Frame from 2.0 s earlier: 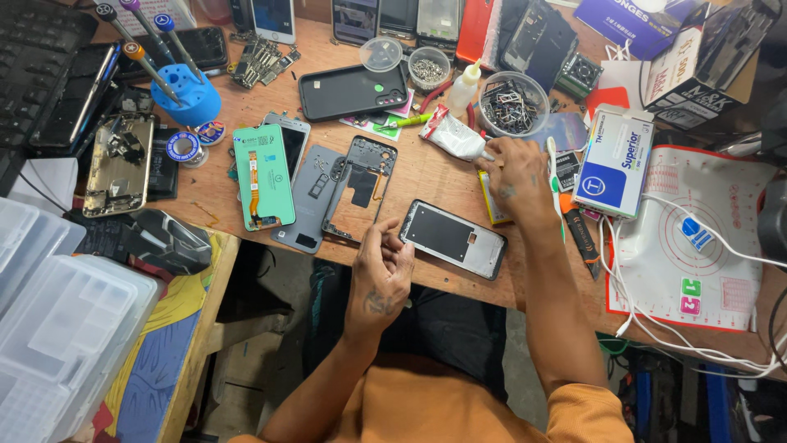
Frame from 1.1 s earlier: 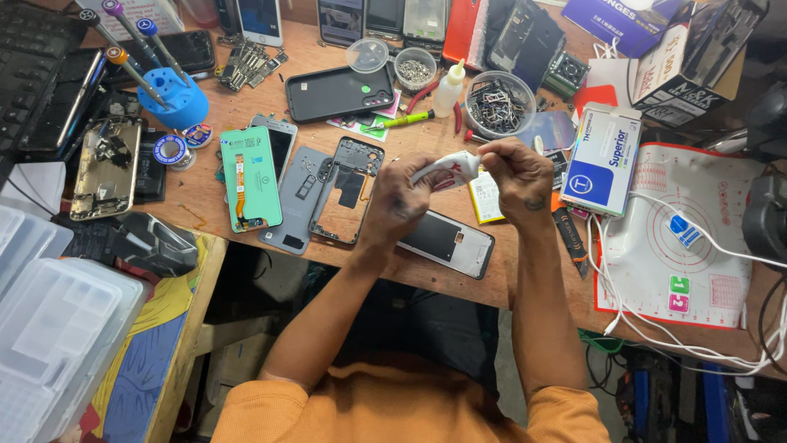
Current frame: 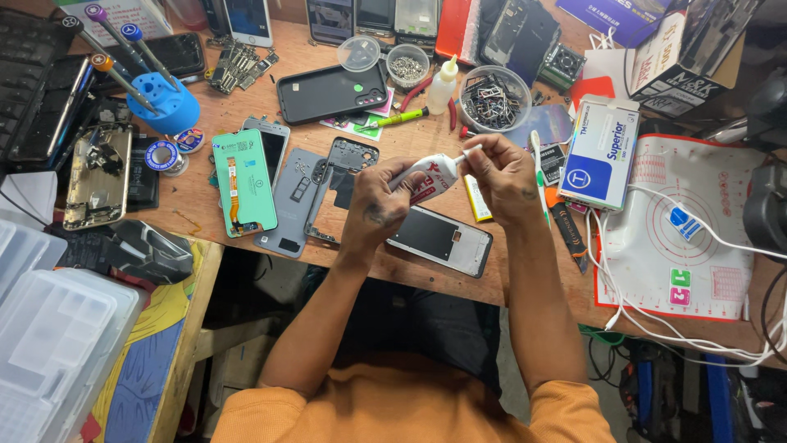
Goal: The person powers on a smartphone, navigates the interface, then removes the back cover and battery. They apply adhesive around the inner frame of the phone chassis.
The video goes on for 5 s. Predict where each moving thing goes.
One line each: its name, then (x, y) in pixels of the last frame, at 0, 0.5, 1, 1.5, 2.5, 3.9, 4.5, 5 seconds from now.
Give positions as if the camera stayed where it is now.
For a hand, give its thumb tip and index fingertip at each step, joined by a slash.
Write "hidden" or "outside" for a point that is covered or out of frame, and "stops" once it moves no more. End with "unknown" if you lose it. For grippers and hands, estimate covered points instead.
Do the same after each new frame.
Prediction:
white glue tube with red lettering: (427, 178) (416, 175) (437, 166) (452, 209) (482, 225) (448, 223) stops
small white glue cap: (472, 150) (466, 150) (459, 149) (452, 149) stops
left hand: (423, 172)/(426, 164) (412, 171)/(415, 164) (431, 175)/(421, 164) (402, 243)/(385, 210) (419, 256)/(390, 194) (412, 250)/(403, 196) stops
right hand: (473, 151)/(467, 145) (452, 159)/(454, 149) (446, 179)/(449, 171) (456, 221)/(462, 208) (481, 233)/(486, 212) (434, 232)/(438, 221) stops

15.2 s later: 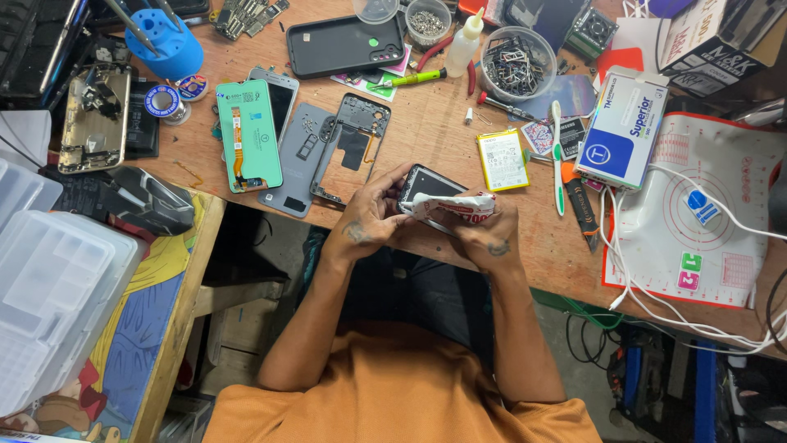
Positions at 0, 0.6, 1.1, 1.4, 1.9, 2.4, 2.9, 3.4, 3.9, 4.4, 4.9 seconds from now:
white glue tube with red lettering: (454, 208) (484, 200) (507, 197) (499, 201) (471, 182) (466, 178) (466, 177) (465, 177) (467, 177) stops
left hand: (413, 223)/(414, 164) (415, 217)/(412, 161) (425, 186)/(412, 150) (424, 184)/(408, 149) (427, 192)/(420, 154) stops
right hand: (438, 218)/(440, 203) (465, 206)/(474, 194) (497, 198)/(508, 187) (489, 207)/(498, 194) (460, 181)/(453, 170) (442, 177)/(451, 173) (443, 177)/(453, 173) (445, 175)/(458, 176) (442, 180)/(450, 175) (449, 184)/(446, 172) (446, 185)/(454, 179)

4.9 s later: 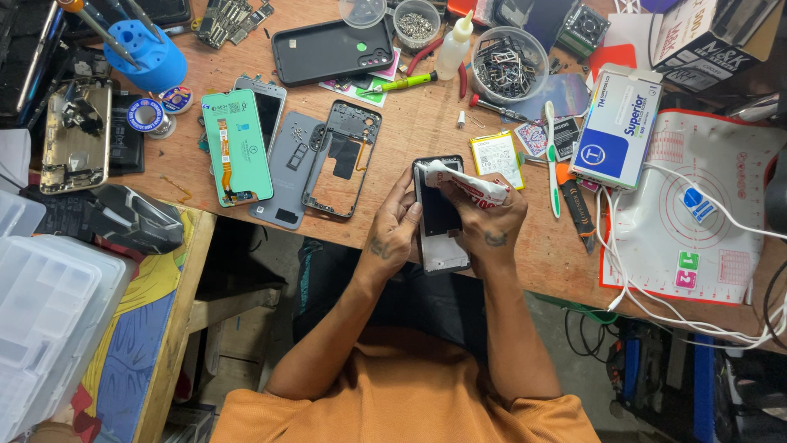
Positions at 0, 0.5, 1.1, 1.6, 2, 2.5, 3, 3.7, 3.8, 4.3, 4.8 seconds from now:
silver and black phone chassis: (441, 213) (441, 215) (434, 219) stops
right hand: (440, 193)/(449, 187) (448, 183)/(458, 178) (451, 189)/(462, 181) (454, 184)/(467, 177) (452, 187)/(466, 182) (453, 189)/(465, 182) (454, 190)/(465, 180) (454, 189)/(467, 179) (454, 190)/(468, 183) stops

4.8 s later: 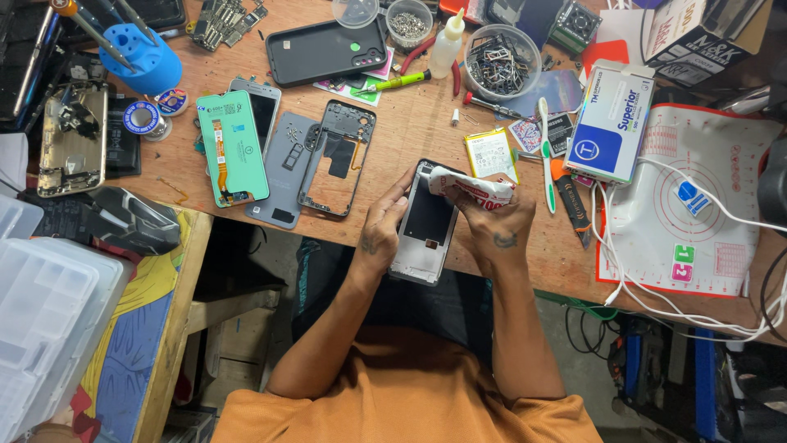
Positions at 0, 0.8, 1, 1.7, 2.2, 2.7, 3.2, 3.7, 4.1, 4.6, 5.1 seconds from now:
white glue tube with red lettering: (471, 188) (468, 193) (469, 194) (470, 190) (468, 197) (466, 200) (465, 205) (465, 206) (504, 199) (505, 206) (516, 221)
left hand: (402, 201)/(417, 167) (401, 202)/(417, 166) (400, 202)/(417, 167) (400, 202)/(417, 167) (399, 202)/(418, 166) (398, 203)/(417, 165) (395, 203)/(417, 166) (397, 203)/(420, 168) (403, 193)/(425, 161) (450, 233)/(397, 157) (431, 262)/(404, 180)
right hand: (448, 190)/(463, 183) (447, 197)/(457, 187) (448, 198)/(456, 186) (448, 194)/(460, 187) (445, 203)/(455, 195) (445, 206)/(454, 196) (447, 212)/(452, 200) (442, 213)/(450, 202) (486, 197)/(493, 188) (491, 205)/(505, 202) (496, 217)/(510, 214)

